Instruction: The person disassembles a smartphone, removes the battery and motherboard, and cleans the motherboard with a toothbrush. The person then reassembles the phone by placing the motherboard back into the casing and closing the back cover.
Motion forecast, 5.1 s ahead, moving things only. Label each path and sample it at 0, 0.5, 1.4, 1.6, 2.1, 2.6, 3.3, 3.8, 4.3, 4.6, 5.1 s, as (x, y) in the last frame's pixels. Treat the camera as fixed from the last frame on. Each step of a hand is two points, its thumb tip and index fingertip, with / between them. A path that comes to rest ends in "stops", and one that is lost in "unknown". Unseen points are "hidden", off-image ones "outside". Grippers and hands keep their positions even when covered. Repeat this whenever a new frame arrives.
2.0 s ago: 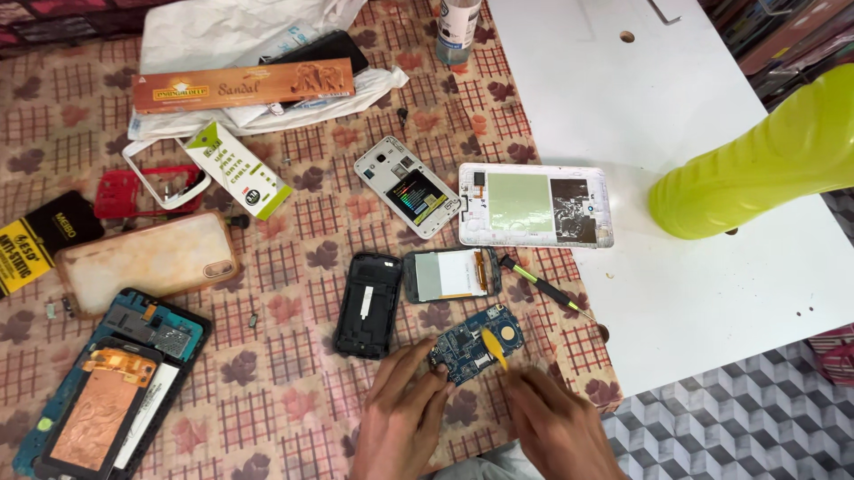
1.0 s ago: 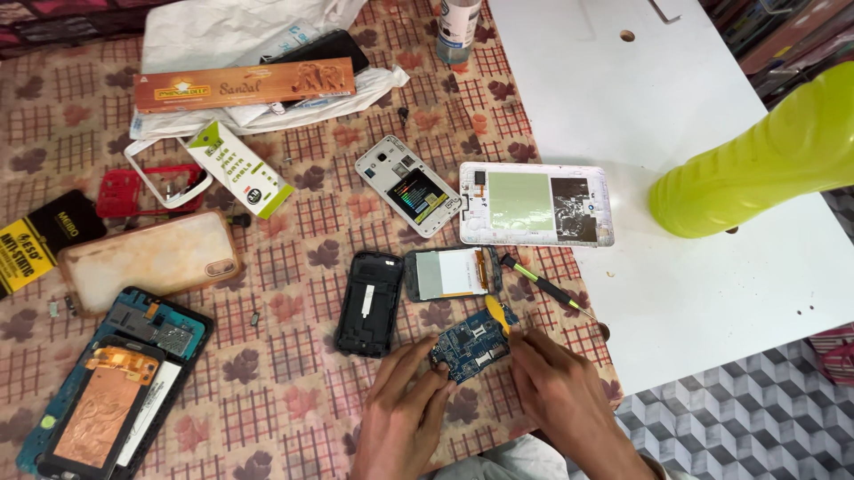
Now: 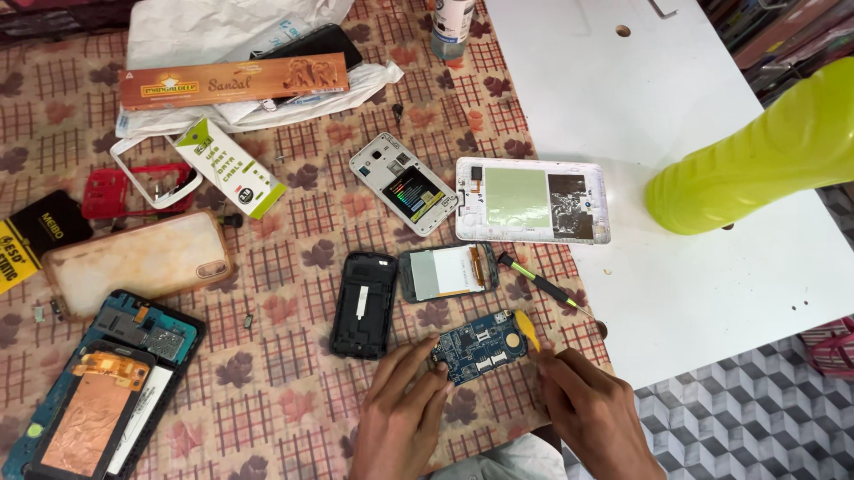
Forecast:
yellow and purple toothbrush: (535, 343) (547, 363) (531, 377) (550, 371) (509, 344) (520, 371) (514, 389) (501, 387) (484, 365) (482, 379) (486, 395)
right hand: (548, 377)/(540, 353) (559, 394)/(556, 372) (551, 414)/(546, 393) (568, 405)/(561, 380) (528, 384)/(520, 351) (540, 409)/(531, 377) (535, 424)/(526, 397) (518, 422)/(509, 396) (507, 408)/(496, 374) (503, 419)/(496, 389) (504, 427)/(496, 397)

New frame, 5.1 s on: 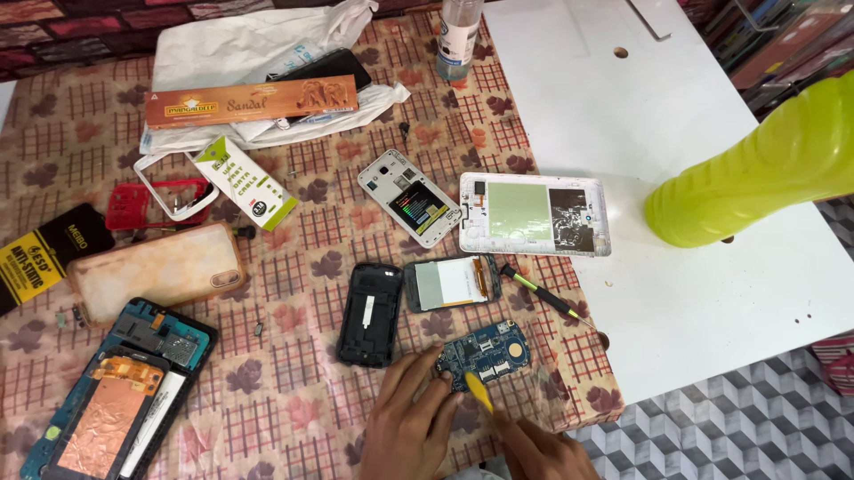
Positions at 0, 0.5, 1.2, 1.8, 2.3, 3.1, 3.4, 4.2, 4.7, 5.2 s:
blue phone motherboard: (483, 353) (483, 351) (484, 354) (502, 380) (497, 381) (482, 367) (477, 360) stops
yellow and purple toothbrush: (487, 404) (474, 357) (547, 382) (563, 397) (554, 408) (521, 430) (513, 422) (491, 405) (493, 409) (540, 398)
left hand: (457, 396)/(446, 384) (454, 395)/(446, 378) (462, 390)/(446, 360) (462, 426)/(477, 407) (456, 410)/(463, 390) (462, 407)/(443, 380) (451, 394)/(434, 368) (455, 409)/(432, 371) (453, 406)/(435, 375) (442, 397)/(429, 364)
right hand: (505, 436)/(497, 406) (494, 401)/(485, 367) (553, 404)/(555, 382) (566, 422)/(574, 400) (556, 433)/(561, 409) (528, 450)/(529, 430) (522, 442)/(521, 420) (514, 444)/(505, 413) (534, 438)/(505, 405) (562, 437)/(560, 409)

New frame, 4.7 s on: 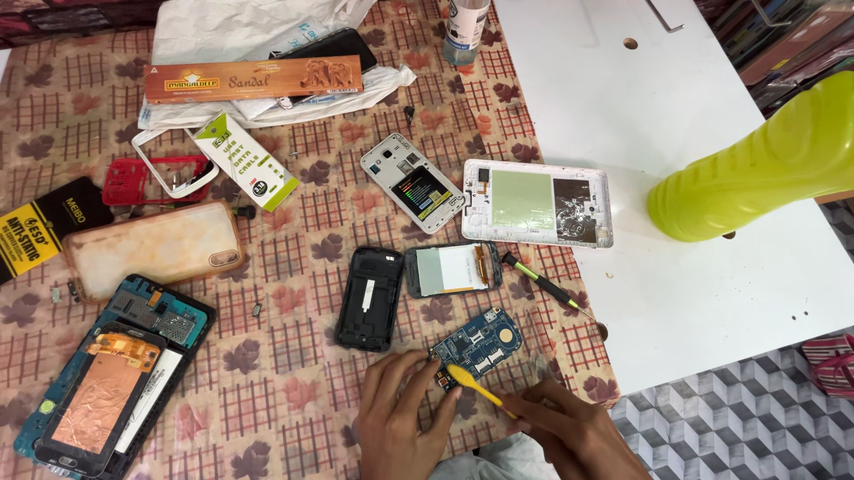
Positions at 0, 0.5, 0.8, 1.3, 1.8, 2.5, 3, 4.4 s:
yellow and purple toothbrush: (491, 397) (538, 388) (535, 385) (521, 378) (540, 369) (535, 379) (519, 387) (473, 393)
right hand: (531, 427)/(504, 394) (559, 427)/(558, 400) (579, 431)/(570, 399) (571, 414)/(549, 392) (599, 407)/(577, 383) (582, 414)/(561, 391) (570, 419)/(548, 397) (501, 447)/(497, 426)

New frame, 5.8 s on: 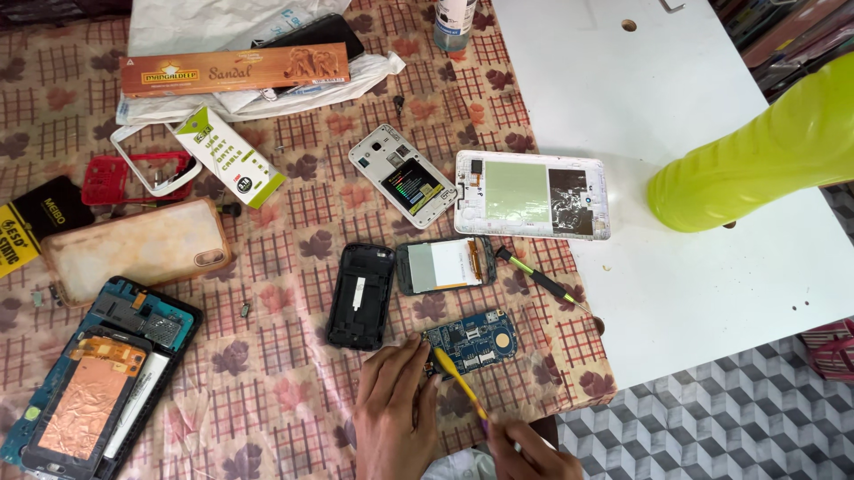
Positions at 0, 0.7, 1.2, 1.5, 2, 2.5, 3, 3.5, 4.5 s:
yellow and purple toothbrush: (468, 391) (463, 384) (470, 382) (458, 366) (486, 363) (521, 351) (514, 347) (520, 361) (490, 408)
left hand: (429, 381)/(423, 346) (431, 383)/(422, 344) (432, 381)/(422, 343) (431, 379)/(404, 329) (438, 379)/(425, 344) stops
right hand: (496, 443)/(496, 424) (493, 439)/(490, 426) (498, 432)/(494, 407) (491, 418)/(482, 391) (515, 409)/(504, 388) (552, 403)/(542, 375) (540, 396)/(530, 366) (543, 408)/(538, 382) (528, 449)/(517, 433)

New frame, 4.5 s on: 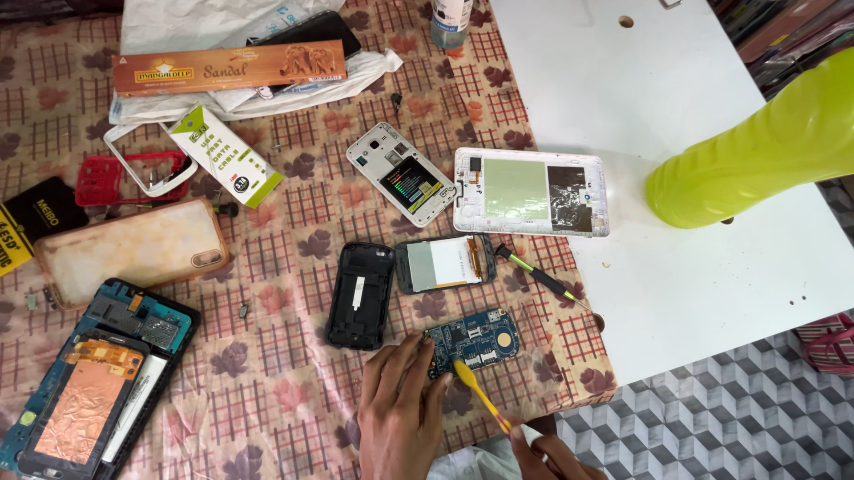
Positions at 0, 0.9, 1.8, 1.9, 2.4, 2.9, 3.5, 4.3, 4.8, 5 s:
yellow and purple toothbrush: (491, 407) (482, 374) (484, 355) (485, 356) (487, 348) (496, 363) (522, 382) (506, 360) (528, 340) (536, 338)
right hand: (529, 447)/(518, 430) (514, 428)/(506, 402) (526, 410)/(511, 380) (523, 407)/(508, 375) (523, 397)/(508, 369) (535, 412)/(522, 384) (563, 427)/(550, 404) (576, 388)/(540, 369) (587, 361)/(553, 336) (601, 362)/(567, 333)

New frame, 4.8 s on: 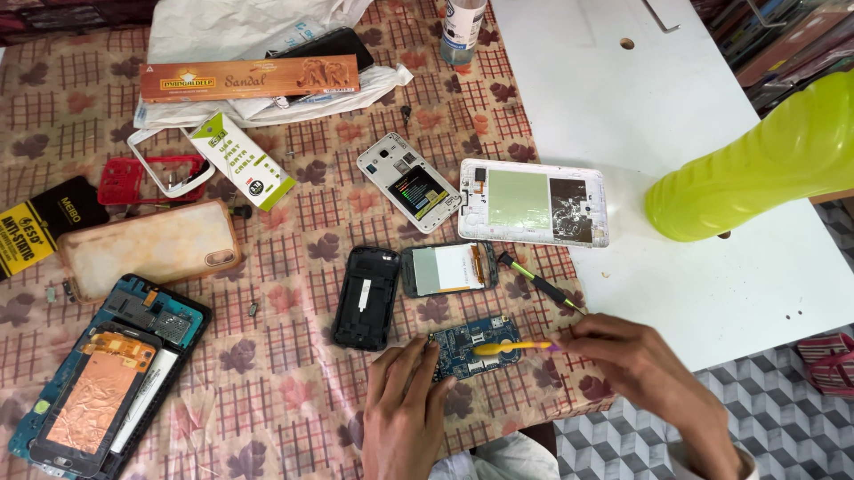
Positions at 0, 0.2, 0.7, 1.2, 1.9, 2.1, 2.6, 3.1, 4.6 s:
blue phone motherboard: (474, 347) (476, 347) (478, 346) (461, 339) (474, 337) (483, 328) (491, 307) (486, 281) (489, 297)
yellow and purple toothbrush: (531, 345) (539, 343) (543, 343) (580, 332) (543, 314) (570, 280) (567, 241) (527, 283) (545, 283)
left hand: (446, 382)/(431, 347) (447, 380)/(433, 347) (449, 381)/(433, 349) (463, 389)/(432, 371) (479, 381)/(451, 395) (485, 366)/(441, 386) (435, 250)/(502, 260) (449, 218)/(523, 246) (469, 242)/(544, 276)
right hand: (589, 367)/(556, 342) (603, 369)/(570, 339) (608, 369)/(575, 341) (628, 370)/(612, 337) (544, 347)/(554, 329) (517, 331)/(515, 309) (520, 292)/(512, 287) (559, 283)/(544, 261) (581, 282)/(578, 278)

